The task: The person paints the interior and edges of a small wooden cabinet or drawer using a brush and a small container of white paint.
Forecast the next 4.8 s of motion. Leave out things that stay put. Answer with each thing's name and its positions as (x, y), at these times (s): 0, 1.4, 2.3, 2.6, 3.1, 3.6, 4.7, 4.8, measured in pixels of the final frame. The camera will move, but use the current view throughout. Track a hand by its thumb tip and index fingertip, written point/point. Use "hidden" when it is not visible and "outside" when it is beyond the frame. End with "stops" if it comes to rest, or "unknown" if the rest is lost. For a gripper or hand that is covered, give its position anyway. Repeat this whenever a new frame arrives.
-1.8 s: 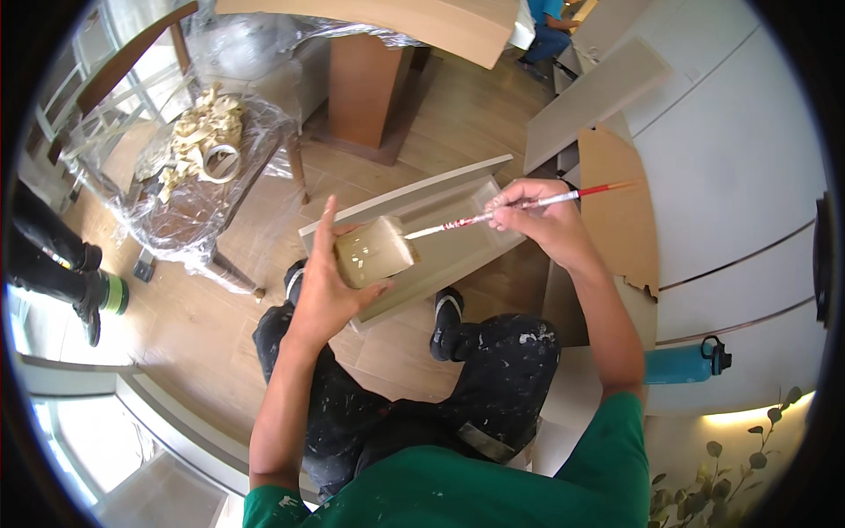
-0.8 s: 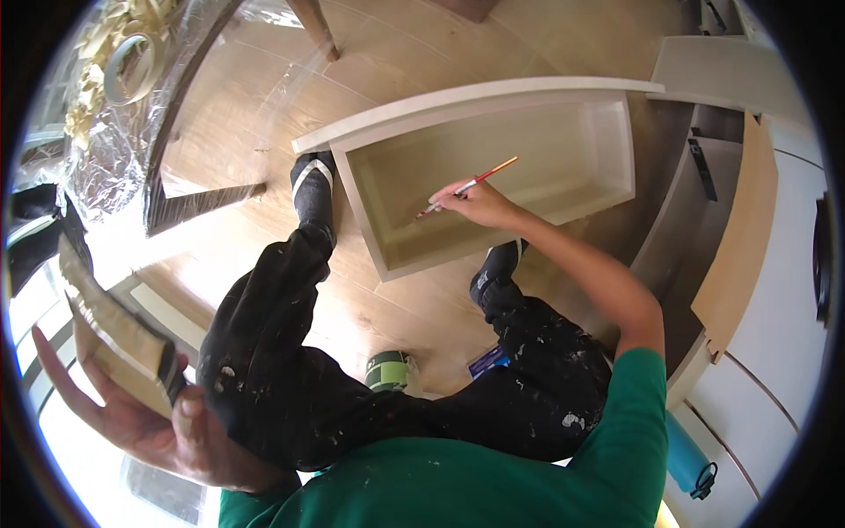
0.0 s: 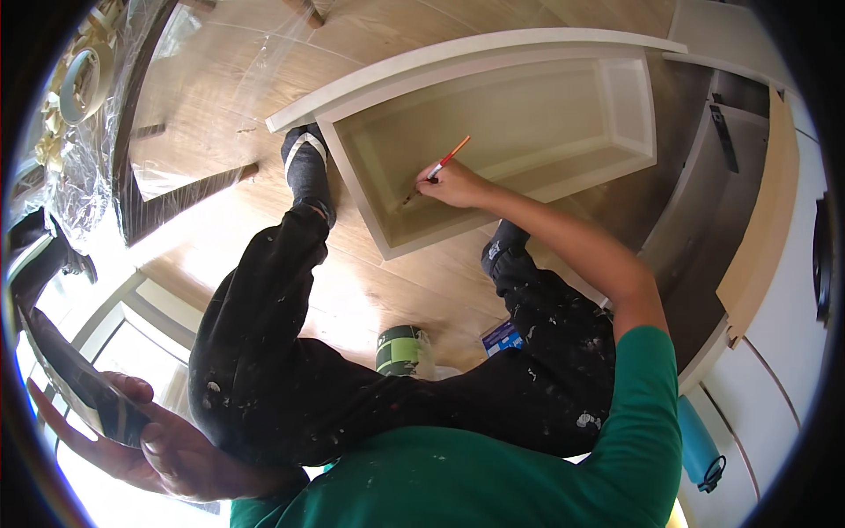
small square paint container: (87, 387) (85, 384) (82, 380) (73, 372) (66, 365) (66, 362) (277, 343) (323, 377)
thin red-handled paintbrush: (437, 169) (453, 164) (452, 163) (433, 160) (426, 152) (428, 179) (655, 294) (667, 395)
left hand: (143, 414)/(57, 379) (138, 408)/(57, 373) (122, 400)/(48, 363) (113, 402)/(42, 366) unknown
right hand: (419, 187)/(418, 186) (438, 181)/(435, 180) (440, 180)/(444, 183) (417, 181)/(416, 183) (405, 163)/(402, 163) (412, 192)/(412, 193) (735, 277)/(698, 249) (700, 400)/(682, 378)

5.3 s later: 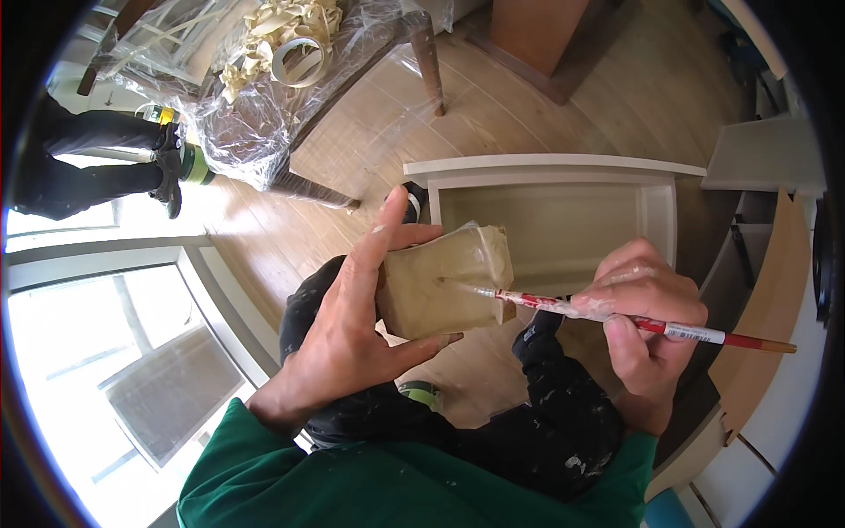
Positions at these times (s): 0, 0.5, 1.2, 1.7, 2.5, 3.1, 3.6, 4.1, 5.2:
small square paint container: (442, 281) (432, 272) (372, 219) (298, 204) (275, 202) (270, 199) hidden hidden (263, 199)
thin red-handled paintbrush: (621, 319) (638, 302) (613, 226) (516, 229) (492, 222) (490, 216) (487, 257) (484, 255) (490, 234)
left hand: (447, 334)/(399, 190) (441, 334)/(361, 174) (402, 279)/(264, 161) (348, 241)/(219, 158) (313, 233)/(207, 156) (315, 237)/(198, 154) unknown
right hand: (604, 326)/(584, 307) (654, 325)/(636, 297) (617, 229)/(599, 216) (494, 218)/(487, 212) (474, 215)/(469, 210) (472, 211)/(468, 206) (479, 259)/(472, 259) (477, 262)/(480, 267) (475, 229)/(469, 224)

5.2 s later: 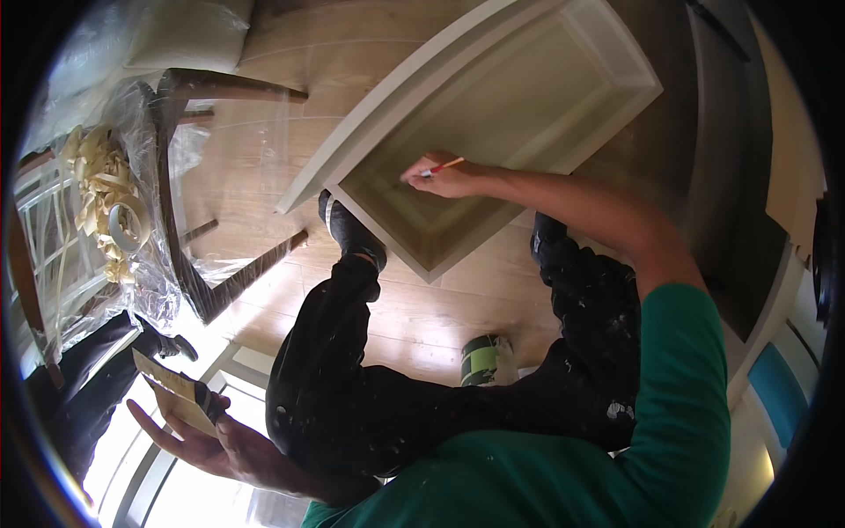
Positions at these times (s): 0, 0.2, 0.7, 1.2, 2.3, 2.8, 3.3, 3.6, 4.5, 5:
small square paint container: (178, 393) (183, 394) (327, 389) (517, 415) (500, 428) (423, 415) (270, 367) (251, 362) (240, 333) (242, 335)
thin red-handled paintbrush: (429, 173) (442, 181) (747, 357) (654, 459) (692, 479) (751, 353) (603, 97) (582, 72) (571, 57) (583, 61)
left hand: (213, 402)/(129, 397) (224, 404)/(129, 395) (378, 396)/(213, 366) (514, 414)/(479, 401) (505, 433)/(435, 401) (448, 422)/(304, 396) (332, 405)/(159, 349) (325, 395)/(145, 346) (291, 353)/(152, 322) (296, 359)/(151, 327)
right hand: (410, 182)/(403, 179) (429, 192)/(422, 192) (735, 368)/(717, 327) (610, 464)/(603, 446) (667, 476)/(664, 468) (738, 345)/(733, 314) (597, 99)/(595, 78) (575, 68)/(573, 57) (566, 60)/(565, 41) (578, 66)/(580, 44)

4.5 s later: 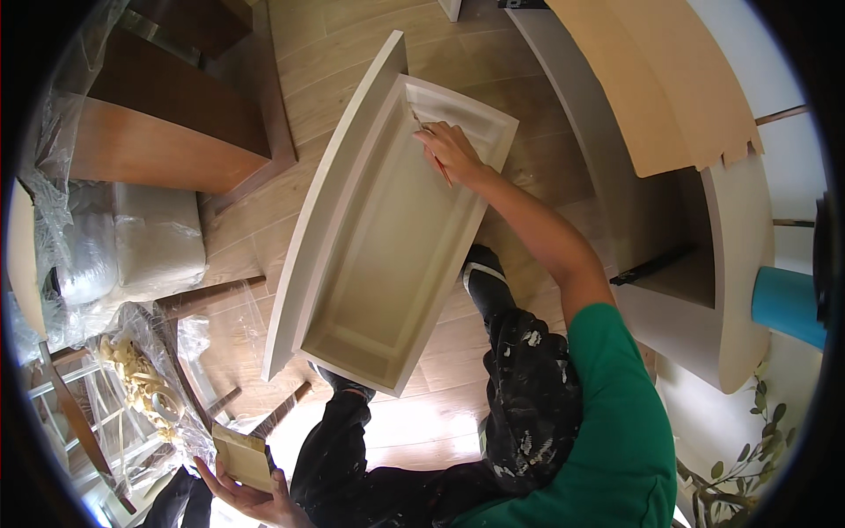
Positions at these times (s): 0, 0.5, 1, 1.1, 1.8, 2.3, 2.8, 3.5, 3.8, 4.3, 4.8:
thin red-handled paintbrush: (432, 148) (435, 150) (435, 152) (436, 151) (433, 151) (433, 150) (430, 152) (434, 155) (429, 143) (437, 144) (455, 146)
right hand: (429, 154)/(418, 138) (434, 158)/(422, 138) (436, 162)/(423, 139) (436, 161)/(423, 139) (434, 158)/(421, 137) (434, 161)/(423, 140) (430, 157)/(418, 139) (432, 161)/(422, 148) (427, 150)/(419, 140) (433, 147)/(422, 129) (453, 159)/(441, 134)

